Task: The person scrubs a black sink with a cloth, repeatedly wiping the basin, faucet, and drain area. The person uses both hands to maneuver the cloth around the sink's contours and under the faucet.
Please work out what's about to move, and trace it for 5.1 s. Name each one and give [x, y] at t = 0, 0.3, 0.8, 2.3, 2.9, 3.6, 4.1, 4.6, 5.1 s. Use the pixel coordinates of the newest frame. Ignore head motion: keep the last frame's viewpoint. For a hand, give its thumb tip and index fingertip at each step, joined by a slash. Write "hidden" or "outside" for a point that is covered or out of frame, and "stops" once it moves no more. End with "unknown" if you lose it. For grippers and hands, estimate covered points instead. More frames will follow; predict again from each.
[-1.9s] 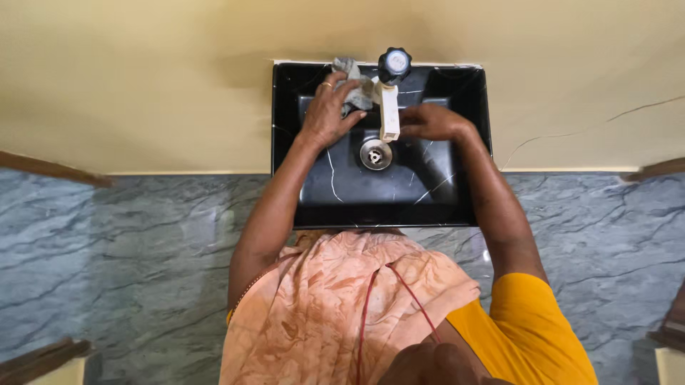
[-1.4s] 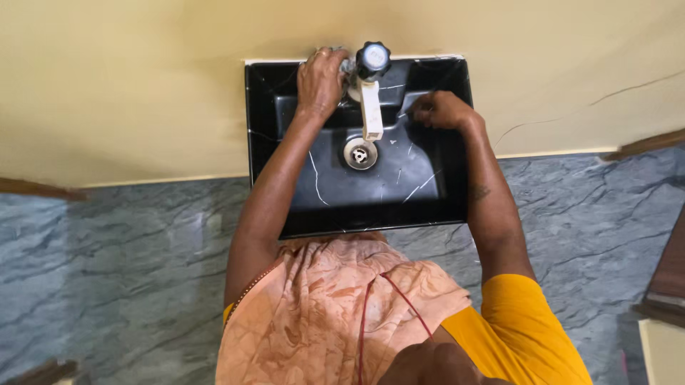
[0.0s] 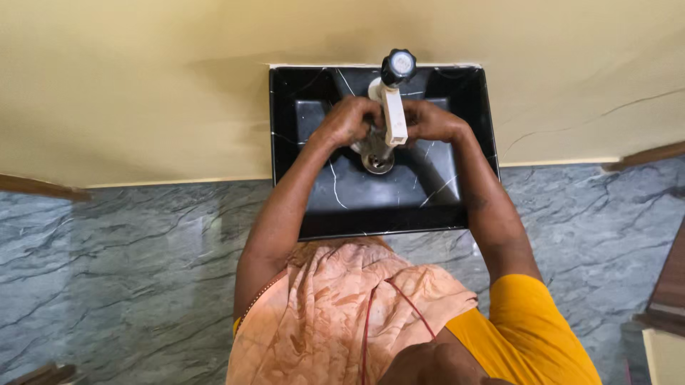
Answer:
grey cleaning cloth: [375, 141] [380, 119] [410, 79] [391, 63] [381, 68] [416, 90] [380, 134] [368, 72] [369, 70]
left hand: [360, 128]/[374, 124] [358, 104]/[368, 97] [361, 99]/[362, 91] [357, 96]/[364, 89] [359, 101]/[362, 82] [359, 101]/[361, 86] [375, 128]/[372, 122] [370, 109]/[365, 76] [364, 101]/[368, 86]
right hand: [396, 137]/[385, 113] [417, 113]/[418, 109] [415, 94]/[422, 66] [406, 75]/[402, 49] [413, 89]/[408, 72] [417, 99]/[416, 86] [406, 123]/[401, 117] [411, 81]/[412, 79] [408, 88]/[407, 78]

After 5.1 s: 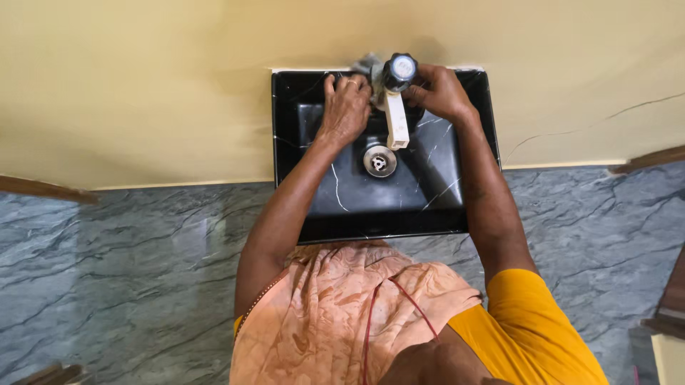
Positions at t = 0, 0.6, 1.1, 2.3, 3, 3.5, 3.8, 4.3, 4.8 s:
grey cleaning cloth: [369, 73] [349, 67] [341, 96] [414, 108] [409, 91] [371, 74] [368, 96] [366, 111] [360, 87]
left hand: [364, 104]/[368, 89] [344, 97]/[341, 86] [339, 103]/[349, 97] [360, 101]/[365, 81] [355, 99]/[365, 62] [361, 91]/[362, 84] [358, 119]/[353, 113] [371, 109]/[363, 86] [355, 91]/[352, 63]
right hand: [408, 91]/[407, 81] [405, 91]/[405, 75] [407, 93]/[408, 86] [418, 103]/[414, 91] [409, 74]/[404, 45] [401, 83]/[401, 60] [403, 87]/[399, 69] [428, 75]/[432, 73] [409, 85]/[411, 80]

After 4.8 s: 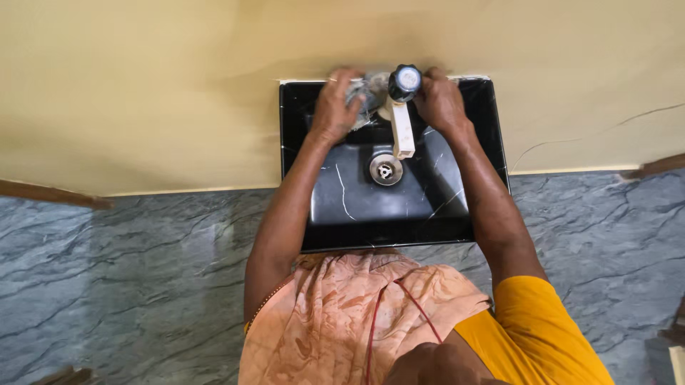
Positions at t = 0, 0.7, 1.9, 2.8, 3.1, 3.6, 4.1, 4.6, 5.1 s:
grey cleaning cloth: [367, 94] [375, 118] [355, 81] [364, 90] [368, 110] [363, 92] [362, 86] stops
left hand: [362, 98]/[359, 71] [373, 113]/[378, 101] [323, 90]/[327, 82] [344, 110]/[346, 104] [357, 126]/[361, 117] [341, 93]/[345, 85] [340, 95]/[345, 81] [332, 92]/[336, 81] [326, 95]/[334, 87]
right hand: [416, 91]/[418, 86] [416, 116]/[406, 101] [400, 98]/[399, 89] [435, 87]/[419, 83] [427, 103]/[420, 92] [412, 105]/[412, 94] [415, 87]/[413, 80] [403, 98]/[412, 85] [405, 105]/[408, 100]

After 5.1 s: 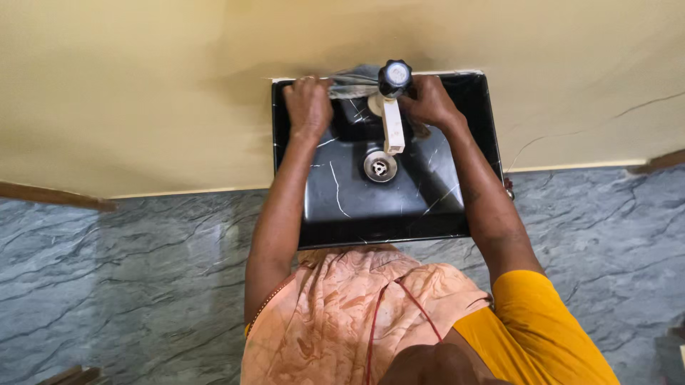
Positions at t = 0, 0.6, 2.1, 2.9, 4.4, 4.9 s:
grey cleaning cloth: [355, 82] [351, 82] [360, 127] [356, 91] [338, 154] [386, 160]
left hand: [322, 91]/[330, 82] [324, 94]/[327, 82] [364, 116]/[356, 100] [343, 95]/[336, 70] [337, 158]/[331, 146] [381, 138]/[386, 121]
right hand: [402, 99]/[405, 94] [404, 92]/[412, 89] [413, 116]/[406, 121] [404, 102]/[401, 102] [402, 101]/[401, 101] [407, 142]/[401, 138]

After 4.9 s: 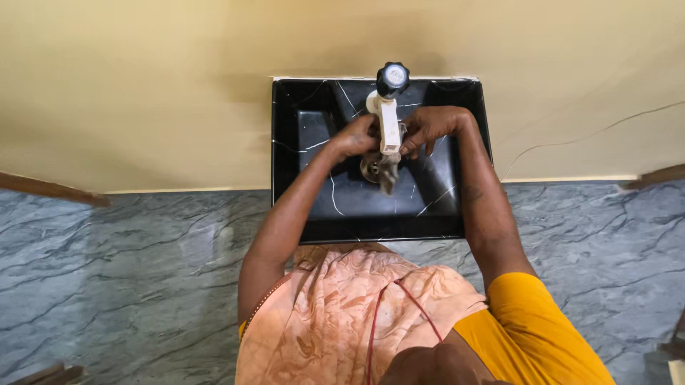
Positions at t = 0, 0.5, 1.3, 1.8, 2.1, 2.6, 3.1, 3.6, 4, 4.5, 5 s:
grey cleaning cloth: [385, 166] [417, 143] [433, 155] [410, 105] [418, 100] [437, 107] [441, 118] [422, 152] [419, 148] [310, 213] [405, 215]
left hand: [381, 144]/[386, 128] [375, 149]/[370, 144] [418, 150]/[415, 130] [377, 180]/[378, 169] [358, 144]/[358, 132] [360, 125]/[359, 112] [368, 125]/[354, 92] [360, 125]/[347, 89] [350, 123]/[343, 90] [344, 123]/[338, 94] [345, 123]/[341, 95]
right hand: [407, 149]/[400, 145] [422, 95]/[426, 94] [427, 147]/[418, 124] [406, 114]/[407, 94] [410, 99]/[415, 81] [437, 101]/[438, 90] [438, 115]/[438, 102] [420, 148]/[424, 141] [420, 165]/[416, 147] [333, 224]/[317, 218] [418, 216]/[404, 203]

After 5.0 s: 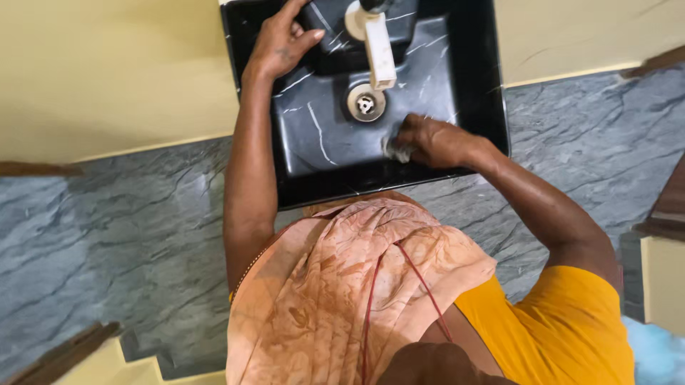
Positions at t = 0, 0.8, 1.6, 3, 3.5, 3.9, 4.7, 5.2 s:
grey cleaning cloth: [397, 149] [420, 82] [384, 42] outside [324, 40] [333, 23] outside outside
left hand: [318, 37]/outside [308, 34]/outside [308, 35]/outside [295, 6]/outside [329, 62]/[334, 42] [327, 45]/[326, 25] [317, 21]/outside [324, 22]/[325, 0]
right hand: [412, 148]/[396, 133] [419, 81]/[409, 57] [383, 33]/[384, 20] [334, 127]/[323, 104] [349, 146]/[329, 132] [364, 119]/[364, 108] outside [354, 18]/outside

